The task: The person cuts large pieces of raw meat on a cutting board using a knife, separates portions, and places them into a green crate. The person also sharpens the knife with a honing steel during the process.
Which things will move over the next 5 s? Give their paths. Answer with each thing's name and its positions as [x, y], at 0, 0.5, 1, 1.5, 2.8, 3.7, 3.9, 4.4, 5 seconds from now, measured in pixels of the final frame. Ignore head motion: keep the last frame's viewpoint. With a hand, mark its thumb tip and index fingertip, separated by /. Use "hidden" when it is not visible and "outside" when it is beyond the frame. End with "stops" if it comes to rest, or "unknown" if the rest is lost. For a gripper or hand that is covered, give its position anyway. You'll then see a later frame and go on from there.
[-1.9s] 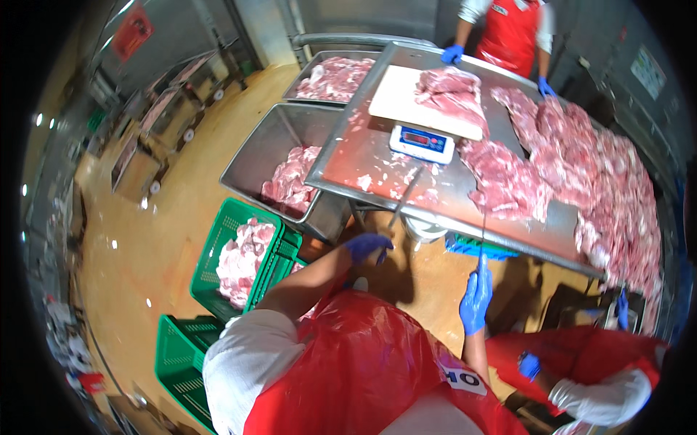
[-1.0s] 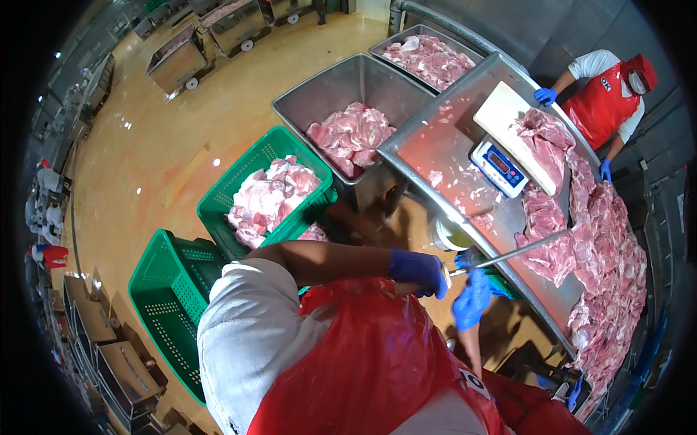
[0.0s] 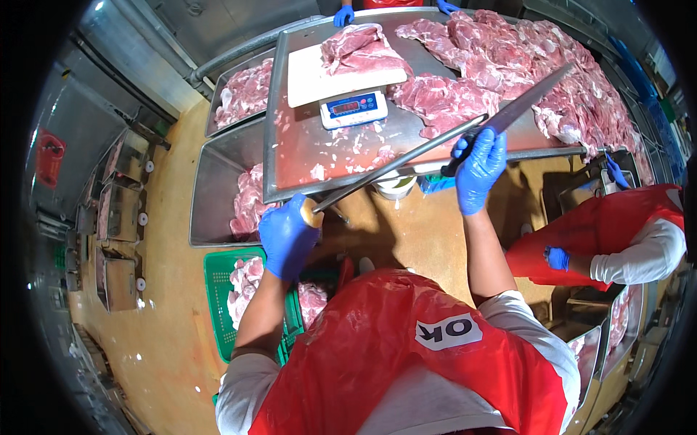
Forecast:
honing steel with tan handle: [383, 170] [380, 166] [393, 187] [378, 189] [369, 150] [334, 128] [347, 166] [403, 169] [413, 126]
long knife with black handle: [510, 113] [427, 162] [428, 176] [409, 170] [368, 236] [385, 232] [370, 174] [431, 159] [516, 78]
left hand: [317, 213]/[308, 211] [328, 204]/[321, 203] [368, 273]/[358, 280] [363, 272]/[356, 278] [293, 191]/[284, 190] [299, 209]/[293, 210] [344, 250]/[338, 254] [363, 248]/[359, 253] [329, 183]/[317, 177]
right hand: [469, 138]/[458, 148] [447, 186]/[447, 188] [415, 207]/[410, 190] [408, 192]/[402, 181] [407, 226]/[408, 230] [409, 224]/[413, 221] [394, 210]/[383, 194] [436, 170]/[433, 164] [470, 119]/[470, 123]

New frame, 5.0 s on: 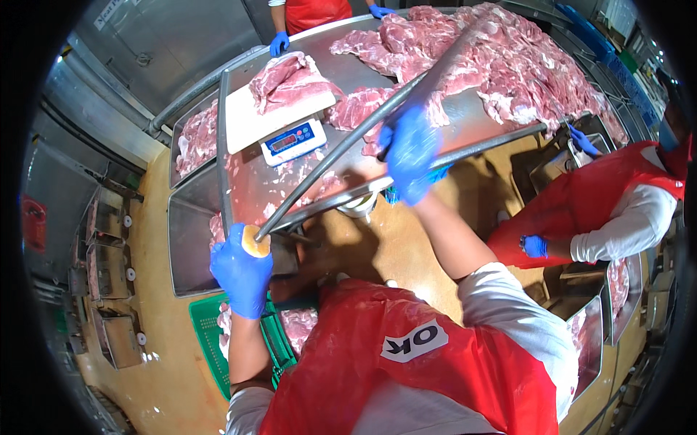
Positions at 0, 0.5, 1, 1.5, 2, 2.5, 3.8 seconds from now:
honing steel with tan handle: [330, 160] [236, 187] [239, 171] stops
long knife with black handle: [433, 78] [360, 155] [342, 114] [293, 64] [292, 87] [307, 121] [277, 99]
left hand: [261, 234]/[249, 231] [252, 223]/[252, 222] [237, 187]/[231, 184] [280, 96]/[275, 81] [273, 98]/[265, 88] [274, 105]/[263, 98] [260, 98]/[260, 97]
right hand: [389, 139]/[390, 142] [366, 175]/[369, 174] [343, 130]/[344, 128] [299, 79]/[304, 79] [299, 100]/[305, 99] [319, 127]/[324, 125] [284, 114]/[289, 106]

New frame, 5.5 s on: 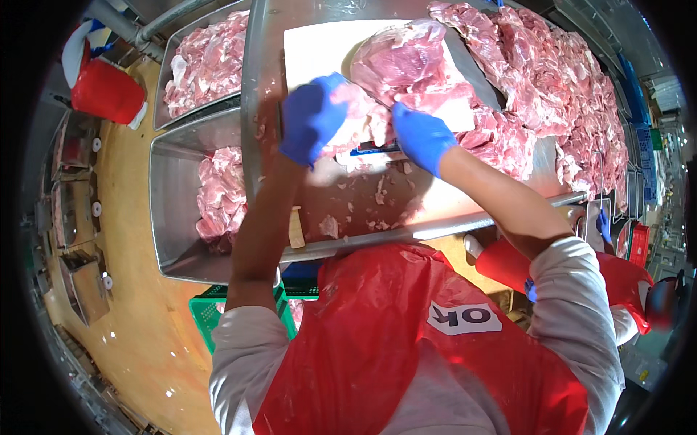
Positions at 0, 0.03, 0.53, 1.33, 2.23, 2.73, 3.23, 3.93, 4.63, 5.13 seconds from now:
long knife with black handle: [391, 107] [402, 117] [374, 109] [510, 83] [507, 92] [422, 40] [410, 73] [385, 62] [388, 75] [419, 23]
large piece of raw meat: [405, 67] [407, 69] [410, 74] [410, 74] [403, 51] [393, 48] [395, 48] [379, 46] [379, 51] [371, 48]
ragged fatty meat trimming: [354, 120] [353, 120] [350, 130] [187, 30] hidden hidden hidden hidden hidden hidden
left hand: [345, 99]/[348, 97] [340, 97]/[343, 95] [319, 126]/[327, 114] [303, 5]/outside [389, 45]/[384, 21] [385, 46]/[383, 24] [385, 51]/[382, 45] [376, 36]/[373, 25] [389, 15]/[378, 11] [312, 10]/[314, 7]
right hand: [401, 127]/[403, 117] [414, 136]/[415, 127] [404, 142]/[409, 139] [500, 105]/[495, 104] [493, 109]/[481, 108] [428, 55]/[426, 69] [416, 94]/[412, 94] [384, 63]/[390, 78] [382, 74]/[390, 81] [425, 34]/[428, 48]

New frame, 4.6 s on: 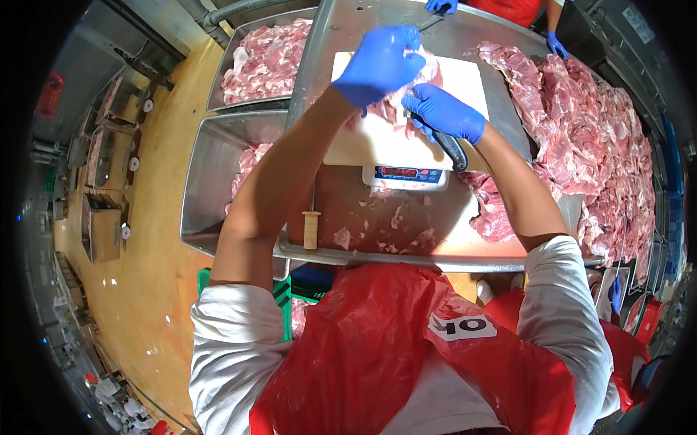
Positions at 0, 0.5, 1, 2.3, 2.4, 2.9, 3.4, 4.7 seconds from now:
long knife with black handle: [414, 112] [446, 66] [425, 119] [433, 151] [419, 108] [505, 136] [487, 142] [464, 172]
large piece of raw meat: [405, 89] [400, 85] [388, 96] [397, 92] [397, 92] [397, 92] [407, 93] [416, 98]
meat slab with white membrane: hidden [367, 60] [371, 65] [329, 36] [284, 57] [254, 61] hidden hidden
small meat scrap: hidden hidden hidden hidden hidden hidden [367, 102] [366, 177]
left hand: [416, 56]/[407, 51] [352, 43]/[354, 41] [366, 28]/[357, 35] [319, 26]/[323, 9] [283, 28]/[292, 14] [240, 62]/[238, 54] [378, 111]/[371, 97] [352, 169]/[352, 165]
right hand: [407, 110]/[416, 118] [449, 78]/[452, 91] [436, 129]/[445, 135] [453, 156]/[456, 158] [449, 129]/[450, 136] [502, 160]/[495, 160] [481, 170]/[482, 169] [486, 197]/[487, 183]

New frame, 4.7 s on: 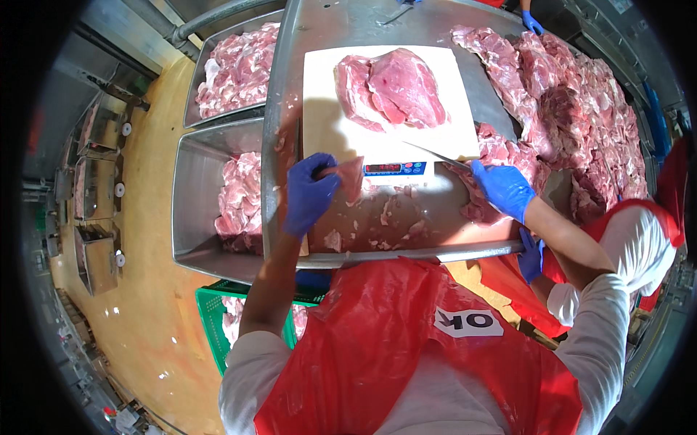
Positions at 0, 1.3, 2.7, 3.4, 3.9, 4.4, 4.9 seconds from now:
long knife with black handle: [449, 161] [443, 70] [407, 156] [366, 90] [391, 127] [375, 115] [396, 137]
large piece of raw meat: [392, 90] [398, 93] [401, 94] [408, 88] [399, 93] [400, 91] [404, 101]
pink meat trimming: hidden hidden hidden [364, 106] [373, 125] [372, 133] [376, 146]
left hand: [333, 171]/[333, 167] [367, 97]/[352, 89] [362, 122]/[356, 115] [367, 118]/[360, 118] [357, 121]/[348, 117] [372, 119]/[361, 128] [362, 133]/[354, 142]
right hand: [475, 184]/[474, 169] [443, 82]/[439, 89] [426, 190]/[428, 179] [381, 125]/[387, 117] [414, 161]/[414, 148] [398, 151]/[401, 141] [420, 166]/[427, 157]

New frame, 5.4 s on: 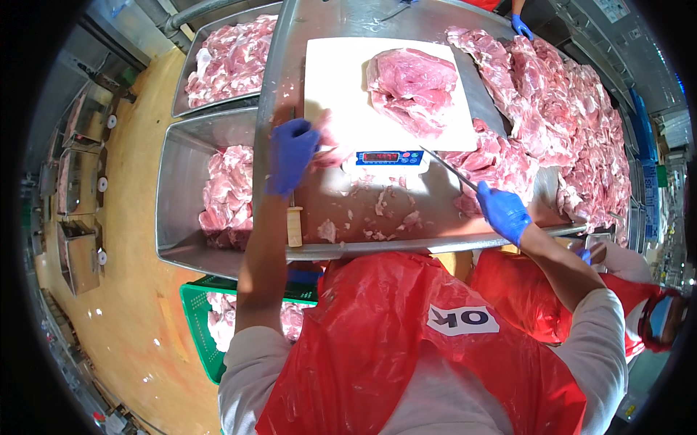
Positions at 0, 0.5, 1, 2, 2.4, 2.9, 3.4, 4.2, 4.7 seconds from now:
long knife with black handle: [460, 175] [489, 110] [448, 99] [415, 155] [417, 112] [403, 126] [373, 107] [508, 106] [458, 88]
pink meat trimming: [327, 147] [225, 25] hidden hidden hidden hidden hidden hidden hidden
thin strip of meat: hidden hidden hidden hidden [381, 109] [378, 119] [367, 118] hidden hidden
left hand: [317, 133]/[315, 142] [201, 29]/[201, 30] [413, 78]/[403, 54] [375, 114]/[363, 108] [374, 107]/[360, 106] [367, 116]/[362, 121] [364, 135]/[354, 140] [262, 47]/[261, 43] [425, 72]/[408, 55]
right hand: [477, 199]/[481, 192] [478, 134]/[478, 141] [440, 114]/[435, 119] [437, 186]/[438, 177] [428, 158]/[434, 146] [417, 162]/[420, 150] [391, 137]/[394, 128] [492, 124]/[490, 127] [456, 102]/[445, 102]

